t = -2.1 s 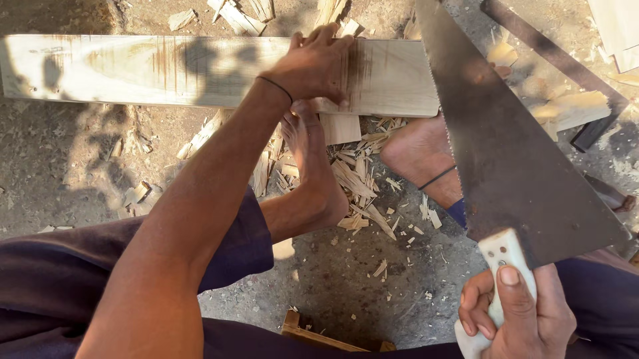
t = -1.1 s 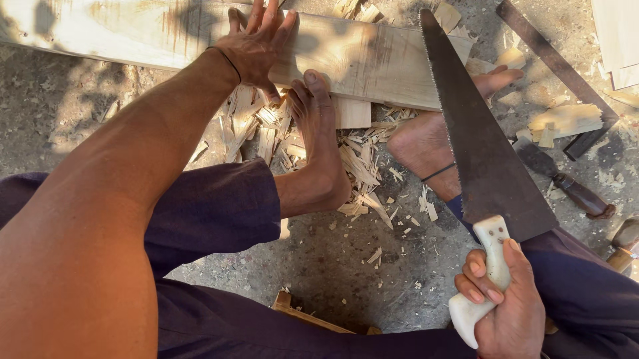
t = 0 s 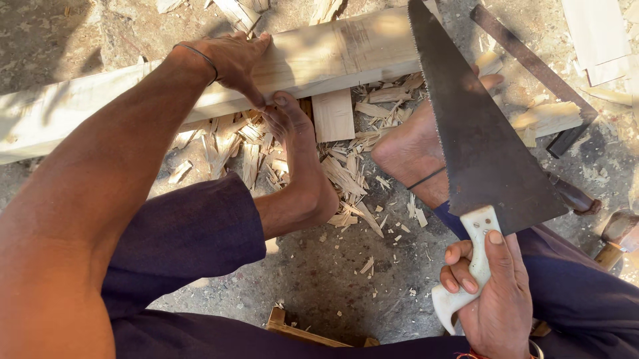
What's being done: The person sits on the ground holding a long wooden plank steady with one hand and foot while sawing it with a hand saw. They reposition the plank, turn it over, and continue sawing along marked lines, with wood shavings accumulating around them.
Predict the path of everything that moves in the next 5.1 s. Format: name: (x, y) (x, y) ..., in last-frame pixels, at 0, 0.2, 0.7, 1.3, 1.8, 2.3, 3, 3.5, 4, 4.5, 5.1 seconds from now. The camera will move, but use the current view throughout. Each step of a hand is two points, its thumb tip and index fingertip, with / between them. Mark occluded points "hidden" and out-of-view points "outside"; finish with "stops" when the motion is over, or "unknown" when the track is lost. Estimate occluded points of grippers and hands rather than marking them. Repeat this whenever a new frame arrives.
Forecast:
hand saw with white handle: (477, 160) (470, 157) (467, 160) (456, 158) (441, 149) (432, 149) (428, 162) (474, 169) (457, 296) (430, 257) (470, 178)
long wooden plank: (205, 88) (215, 94) (211, 91) (208, 100) (192, 85) (188, 91) (203, 92) (198, 89) (199, 83) (198, 84) (209, 94)
small flat wooden block: (333, 115) (333, 115) (333, 115) (333, 115) (333, 115) (333, 115) (333, 115) (333, 115) (333, 115) (329, 34) (329, 109)
left hand: (259, 115)/(261, 34) (260, 110)/(260, 29) (349, 105)/(336, 28) (339, 109)/(328, 29) (340, 91)/(336, 60) (336, 66)/(335, 43) (335, 78)/(339, 54) (346, 69)/(351, 53) (351, 66)/(355, 49) (353, 69)/(357, 57) (351, 93)/(356, 54)
right hand: (499, 235)/(479, 219) (492, 234)/(471, 222) (484, 237)/(471, 215) (463, 238)/(452, 240) (447, 225)/(443, 200) (440, 220)/(441, 196) (428, 228)/(432, 198) (477, 257)/(465, 228) (497, 314)/(483, 283) (473, 300)/(460, 271) (483, 261)/(468, 240)

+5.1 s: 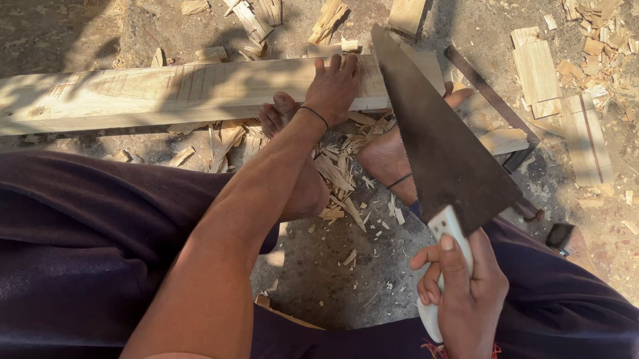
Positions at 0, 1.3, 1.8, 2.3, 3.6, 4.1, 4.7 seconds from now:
hand saw with white handle: (444, 170) (419, 160) (416, 152) (409, 141) (401, 118) (402, 117) (398, 104)
long wooden plank: (215, 92) (227, 96) (225, 94) (223, 92) stops
left hand: (343, 106)/(350, 73) (332, 126)/(351, 57) (333, 117)/(348, 47) (335, 115)/(347, 45) (337, 114)/(353, 44) stops
right hand: (453, 235)/(441, 223) (418, 225)/(421, 210) (413, 217)/(411, 203) (406, 204)/(404, 187) (400, 177)/(396, 171) (400, 175)/(395, 172) (397, 166)/(393, 167)

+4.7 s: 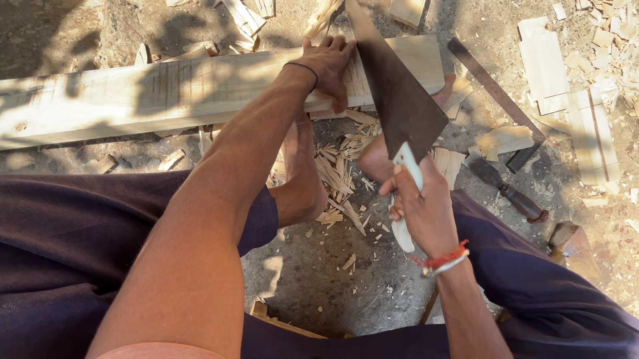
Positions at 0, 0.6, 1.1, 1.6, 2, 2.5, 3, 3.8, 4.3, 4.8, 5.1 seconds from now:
hand saw with white handle: (399, 105) (394, 95) (392, 103) (402, 123) (423, 178) (424, 181) (411, 165) (427, 170) (395, 106) (408, 126) (408, 142)
left hand: (334, 113)/(350, 38) (334, 112)/(351, 39) (337, 113)/(351, 39) (338, 110)/(351, 38) (339, 112)/(351, 41) (339, 113)/(350, 42) (338, 111)/(349, 42) (339, 95)/(346, 46) (338, 93)/(346, 49) stops
right hand: (399, 171)/(394, 171) (392, 162)/(389, 161) (385, 168)/(386, 163) (399, 187)/(397, 182) (414, 241)/(412, 225) (413, 249)/(411, 229) (398, 231)/(396, 220) (439, 241)/(422, 222) (400, 165)/(390, 151) (410, 185)/(399, 173) (411, 210)/(402, 192)

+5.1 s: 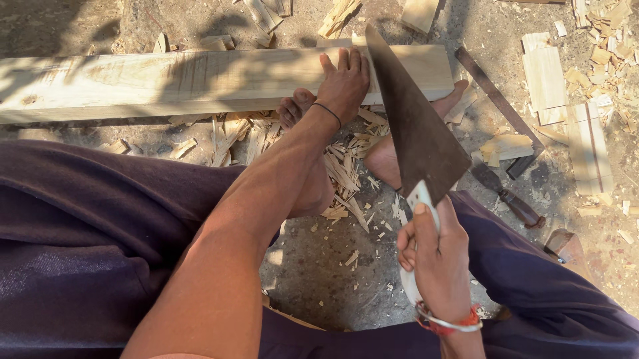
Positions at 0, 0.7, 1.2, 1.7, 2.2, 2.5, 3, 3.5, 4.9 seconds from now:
hand saw with white handle: (419, 140) (425, 157) (436, 176) (443, 181) (421, 143) (425, 152) (436, 185) (446, 192) (456, 206)
right hand: (420, 204)/(410, 188) (428, 225)/(419, 209) (439, 251)/(431, 227) (443, 249)/(436, 223) (425, 207)/(416, 195) (430, 218)/(422, 207) (437, 266)/(432, 240) (450, 266)/(445, 236) (456, 279)/(452, 247)

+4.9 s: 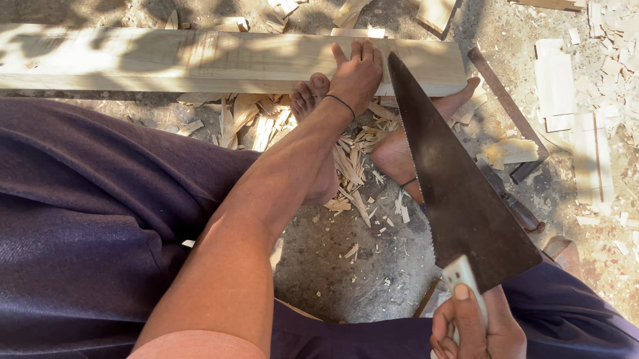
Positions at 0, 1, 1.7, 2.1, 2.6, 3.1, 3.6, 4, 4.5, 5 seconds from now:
hand saw with white handle: (461, 204) (425, 127) (441, 152) (423, 100) (436, 136) (458, 186) (467, 201) (420, 94) (428, 120) (465, 235)
right hand: (457, 277)/(455, 245) (420, 179)/(414, 176) (444, 224)/(441, 208) (422, 160)/(413, 162) (437, 204)/(428, 201) (454, 256)/(448, 235) (450, 251)/(445, 231) (414, 150)/(406, 153) (426, 175)/(419, 173) (470, 319)/(476, 285)

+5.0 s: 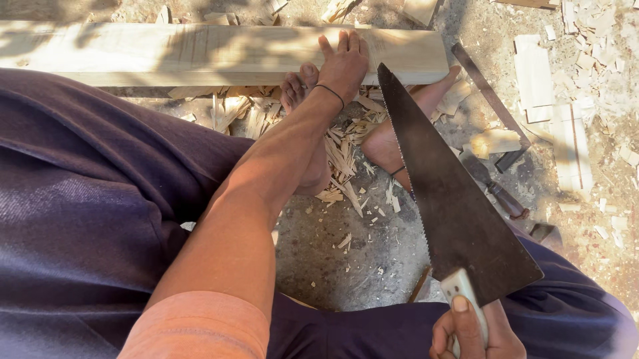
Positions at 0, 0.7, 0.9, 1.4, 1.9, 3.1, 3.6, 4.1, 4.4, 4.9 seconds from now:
hand saw with white handle: (454, 219) (473, 188) (440, 166) (410, 90) (411, 89) (424, 142) (407, 90) (418, 110) (438, 169) (443, 170)
left hand: (348, 85)/(358, 40) (349, 80)/(359, 41) (349, 73)/(358, 40) (349, 74)/(359, 41) (349, 70)/(357, 37) (355, 69)/(359, 42) stops
right hand: (461, 298)/(466, 267) (469, 266)/(459, 249) (445, 242)/(437, 222) (407, 154)/(399, 159) (411, 149)/(402, 155) (427, 216)/(421, 201) (405, 149)/(398, 155) (415, 163)/(410, 163) (440, 246)/(439, 225) (445, 242)/(442, 227)

